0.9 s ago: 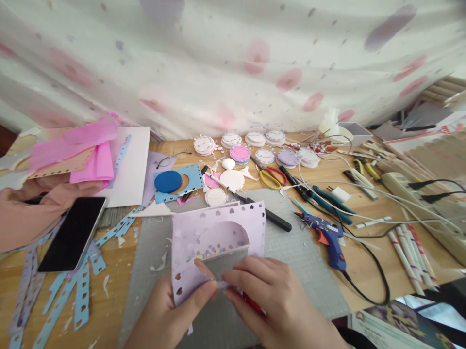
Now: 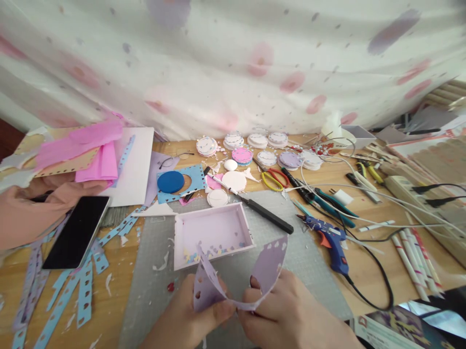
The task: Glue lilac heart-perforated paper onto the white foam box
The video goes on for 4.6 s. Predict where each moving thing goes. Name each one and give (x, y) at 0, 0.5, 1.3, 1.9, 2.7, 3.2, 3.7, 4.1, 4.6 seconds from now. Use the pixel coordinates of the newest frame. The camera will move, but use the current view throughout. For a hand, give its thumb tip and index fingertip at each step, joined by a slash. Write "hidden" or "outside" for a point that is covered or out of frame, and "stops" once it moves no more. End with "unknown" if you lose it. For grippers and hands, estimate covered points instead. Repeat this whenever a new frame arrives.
lilac heart-perforated paper sheet: (229, 291) (236, 268) (243, 240) (238, 236) (219, 240) (229, 227) (231, 229) (234, 238) (230, 231)
red craft hole punch: (254, 284) (265, 273) (278, 259) (261, 257) (238, 243) (231, 246) (232, 253) stops

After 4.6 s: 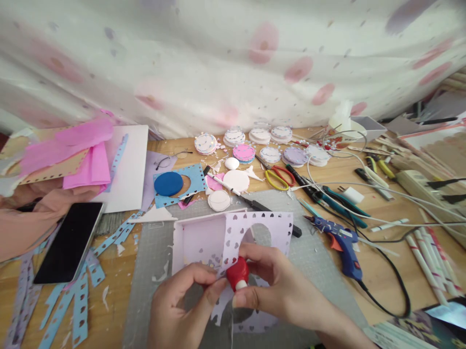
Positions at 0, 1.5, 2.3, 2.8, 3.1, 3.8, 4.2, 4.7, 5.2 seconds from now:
lilac heart-perforated paper sheet: (234, 242) (231, 230) (223, 236) (227, 235) (226, 235) (233, 242) (236, 250) (237, 251) (240, 244)
red craft hole punch: (237, 274) (230, 252) (238, 249) (238, 255) (236, 255) (235, 267) (236, 268) (239, 269) (240, 269)
left hand: (221, 281)/(216, 292) (242, 272)/(235, 260) (217, 262)/(217, 280) (214, 263)/(216, 277) (216, 267)/(216, 288) (215, 267)/(215, 267) (220, 266)/(213, 277) (223, 271)/(216, 283) (225, 277)/(220, 284)
right hand: (228, 305)/(239, 285) (219, 274)/(230, 263) (229, 268)/(229, 240) (226, 275)/(232, 254) (223, 276)/(228, 255) (226, 300)/(232, 271) (226, 298)/(235, 281) (232, 298)/(241, 281) (227, 290)/(242, 281)

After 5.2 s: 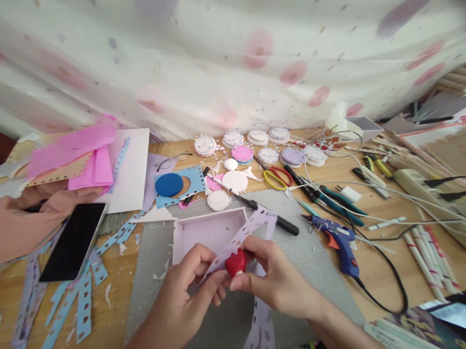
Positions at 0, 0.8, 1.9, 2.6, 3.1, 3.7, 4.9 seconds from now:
lilac heart-perforated paper sheet: (237, 240) (231, 235) (238, 252) (231, 273) (223, 228) (198, 258) (207, 254)
red craft hole punch: (236, 264) (226, 258) (235, 294) (250, 317) (271, 254) (269, 279) (230, 286)
left hand: (222, 271)/(218, 279) (235, 270)/(230, 272) (213, 294)/(210, 317) (205, 329)/outside (105, 283)/(144, 238) (192, 270)/(196, 269) (213, 304)/(214, 297)
right hand: (223, 282)/(238, 276) (216, 277)/(231, 268) (234, 323)/(231, 293) (256, 334)/(247, 322) (263, 277)/(262, 238) (270, 307)/(260, 257) (230, 314)/(232, 272)

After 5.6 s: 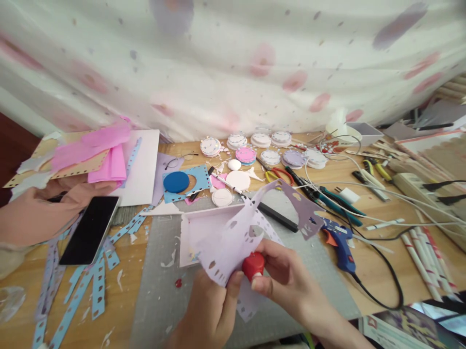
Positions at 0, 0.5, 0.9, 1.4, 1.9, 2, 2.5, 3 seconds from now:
lilac heart-perforated paper sheet: (229, 242) (218, 228) (212, 221) (208, 216) (204, 225) (198, 229) (189, 236) (238, 321)
red craft hole punch: (253, 267) (237, 241) (228, 233) (226, 229) (236, 244) (231, 245) (223, 260) (237, 272)
left hand: (236, 279)/(249, 262) (239, 253)/(238, 237) (226, 246)/(224, 222) (226, 240)/(224, 217) (219, 241)/(218, 220) (217, 243)/(217, 230) (224, 265)/(214, 239) (207, 290)/(236, 275)
right hand: (250, 282)/(247, 270) (233, 248)/(232, 245) (221, 240)/(221, 238) (220, 238)/(219, 232) (234, 260)/(230, 248) (235, 265)/(230, 235) (283, 261)/(287, 240) (264, 289)/(244, 273)

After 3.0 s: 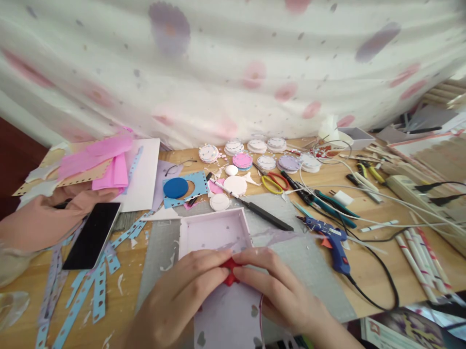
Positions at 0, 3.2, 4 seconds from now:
lilac heart-perforated paper sheet: (229, 315) (242, 317) (218, 243)
red craft hole punch: (229, 270) (234, 285) (220, 278)
left hand: (203, 289)/(229, 273) (208, 305)/(224, 287) (220, 303)/(226, 271)
right hand: (254, 286)/(234, 270) (249, 307)/(238, 295) (220, 307)/(218, 276)

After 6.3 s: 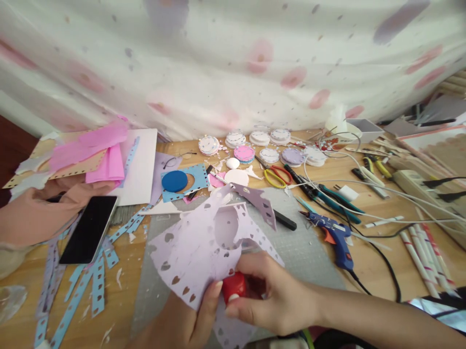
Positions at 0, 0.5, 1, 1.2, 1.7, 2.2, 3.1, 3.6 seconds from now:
lilac heart-perforated paper sheet: (204, 247) (201, 254) (200, 255) (197, 256) (196, 252) (208, 244) (216, 222) (220, 205)
red craft hole punch: (234, 288) (234, 291) (227, 296) (225, 297) (225, 289) (226, 285) (223, 256) (224, 238)
left hand: (208, 290)/(219, 259) (246, 325)/(249, 298) unknown
right hand: (225, 331)/(250, 300) (225, 313)/(245, 317) (233, 312)/(230, 293) (230, 275)/(233, 277) (224, 261)/(228, 261) (227, 254)/(234, 263) (232, 232)/(234, 244) (235, 220)/(239, 231)

